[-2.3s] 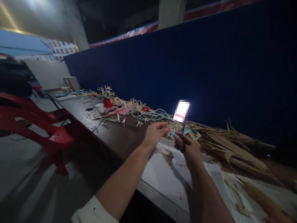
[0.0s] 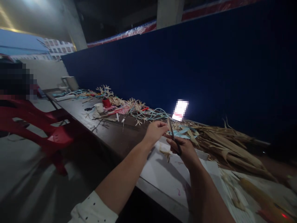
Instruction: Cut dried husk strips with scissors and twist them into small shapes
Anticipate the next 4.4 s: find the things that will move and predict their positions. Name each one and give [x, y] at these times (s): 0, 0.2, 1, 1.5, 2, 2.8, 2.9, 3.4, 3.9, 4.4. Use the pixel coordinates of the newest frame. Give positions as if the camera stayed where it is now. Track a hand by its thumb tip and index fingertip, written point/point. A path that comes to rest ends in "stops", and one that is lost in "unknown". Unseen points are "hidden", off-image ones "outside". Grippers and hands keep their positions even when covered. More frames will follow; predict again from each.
black-handled scissors: [174, 138] [176, 136] [180, 134] [185, 134] [186, 134] [188, 135] [189, 136] [174, 140] [173, 138] [187, 137]
small dried husk strip: [168, 127] [169, 128] [172, 130] [174, 134] [174, 133] [161, 126] [161, 127] [170, 132] [168, 133] [163, 131]
left hand: [169, 127]/[168, 127] [168, 127]/[168, 127] [169, 127]/[169, 128] [175, 133]/[173, 133] [172, 131]/[172, 132] [163, 126]/[162, 127] [162, 127]/[162, 128] [170, 134]/[171, 133] [167, 133]/[169, 132] [163, 132]/[164, 132]
right hand: [168, 139]/[166, 136] [170, 138]/[167, 134] [172, 136]/[172, 131] [177, 136]/[177, 128] [177, 135]/[178, 129] [180, 133]/[187, 135] [181, 134]/[188, 136] [170, 143]/[174, 135] [174, 143]/[177, 137] [190, 141]/[189, 139]

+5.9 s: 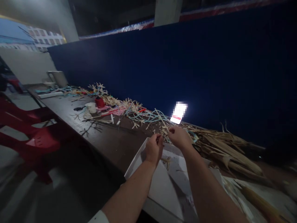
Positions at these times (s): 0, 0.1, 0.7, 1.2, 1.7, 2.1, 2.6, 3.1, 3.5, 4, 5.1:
long thin wooden stick: [162, 120] [167, 115] [191, 127] [174, 127] [171, 133] [170, 136] [169, 137] [167, 135] [165, 134] [173, 132] [167, 133]
small dried husk strip: [160, 136] [160, 135] [168, 138] [168, 139] [169, 142] [171, 143] [171, 145] [171, 144] stops
left hand: [162, 137]/[162, 136] [162, 137]/[162, 135] [168, 140]/[168, 138] [168, 139]/[168, 139] [169, 140]/[169, 141] [171, 140]/[171, 142] [171, 143]/[171, 147] [171, 143]/[170, 147] [169, 141]/[169, 146] [172, 143]/[170, 148] [169, 142]/[169, 146]
right hand: [170, 133]/[168, 134] [171, 133]/[170, 134] [179, 141]/[177, 139] [180, 139]/[175, 140] [175, 142]/[172, 141] [173, 145]/[170, 141] [173, 145]/[170, 141] [173, 145]/[170, 142] [174, 145]/[169, 139] [180, 144]/[176, 137] [174, 144]/[172, 139]

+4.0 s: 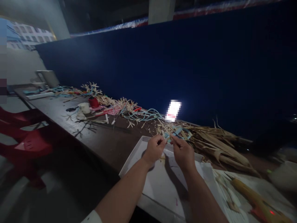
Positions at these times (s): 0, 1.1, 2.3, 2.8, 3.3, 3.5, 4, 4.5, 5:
long thin wooden stick: [166, 129] [161, 131] [161, 133] [183, 128] [177, 129] [176, 129] [174, 131] [170, 130] [168, 129]
small dried husk strip: [166, 140] [165, 140] [165, 141] [156, 136] [149, 143] hidden hidden hidden hidden
left hand: [166, 140]/[164, 145] [163, 140]/[163, 144] [163, 140]/[163, 143] [157, 135]/[159, 138] [147, 144]/[145, 148] [148, 145]/[145, 148] [153, 152]/[151, 153] [155, 152]/[151, 151] [151, 150]/[150, 151]
right hand: [173, 141]/[169, 134] [168, 141]/[166, 136] [166, 142]/[164, 138] [183, 136]/[184, 132] [178, 137]/[176, 133] [177, 138]/[175, 134] [175, 138]/[172, 135] [173, 139]/[170, 136] [172, 139]/[168, 136]

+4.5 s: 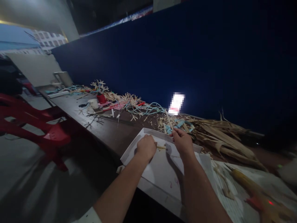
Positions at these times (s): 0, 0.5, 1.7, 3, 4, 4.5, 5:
long thin wooden stick: [169, 122] [167, 121] [159, 127] [157, 127] [158, 125] [159, 124] [156, 126]
small dried husk strip: [159, 146] [156, 146] [162, 134] stops
left hand: [155, 142]/[152, 142] [151, 141]/[151, 142] [161, 135]/[160, 134] [161, 134]/[162, 136] [161, 133]/[161, 137] stops
right hand: [172, 130]/[170, 128] [171, 130]/[168, 128] [164, 135]/[162, 134] [163, 136]/[160, 133] [167, 134]/[163, 129] [165, 132]/[165, 126] [165, 134]/[161, 130]

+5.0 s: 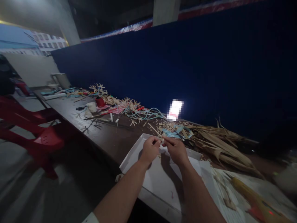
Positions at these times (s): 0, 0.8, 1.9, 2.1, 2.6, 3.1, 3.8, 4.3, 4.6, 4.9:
long thin wooden stick: [156, 132] [176, 128] [171, 126] [158, 131] [160, 130] [159, 129] [159, 129] [171, 125] [156, 133] [156, 132]
small dried husk strip: [162, 141] [150, 144] hidden hidden hidden hidden hidden hidden hidden hidden
small dried husk strip: hidden [159, 154] [157, 148] [157, 141] [165, 140] [165, 139] [164, 137] [160, 140] stops
left hand: [160, 140]/[160, 143] [147, 145]/[146, 149] [152, 150]/[154, 150] [154, 143]/[156, 144] [166, 140]/[165, 142] [165, 137]/[163, 142] [163, 139]/[162, 143] [160, 139]/[160, 143] stops
right hand: [165, 140]/[162, 136] [178, 134]/[177, 130] [173, 135]/[171, 132] [165, 141]/[163, 135] [167, 140]/[164, 136] [167, 140]/[163, 136] [171, 141]/[166, 133] [174, 136]/[176, 129] [163, 141]/[160, 138] [164, 141]/[161, 136]

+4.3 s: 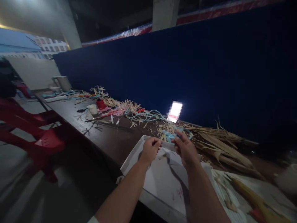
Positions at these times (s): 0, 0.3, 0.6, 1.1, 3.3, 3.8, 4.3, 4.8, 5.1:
long thin wooden stick: [172, 127] [157, 134] [157, 134] [173, 128] hidden [169, 130] [170, 130] [173, 130] [170, 129]
small dried husk strip: [161, 157] [161, 157] [161, 157] [161, 157] [163, 156] [167, 142] [167, 141] [167, 142] [162, 140]
left hand: [161, 141]/[161, 145] [161, 142]/[162, 145] [161, 141]/[161, 145] [160, 142]/[161, 145] [160, 154]/[161, 155] [168, 141]/[166, 139] [168, 143]/[166, 141] [167, 143]/[168, 143] [161, 140]/[162, 139]
right hand: [175, 137]/[176, 131] [164, 143]/[160, 140] [164, 142]/[162, 138] [177, 138]/[175, 133] unknown

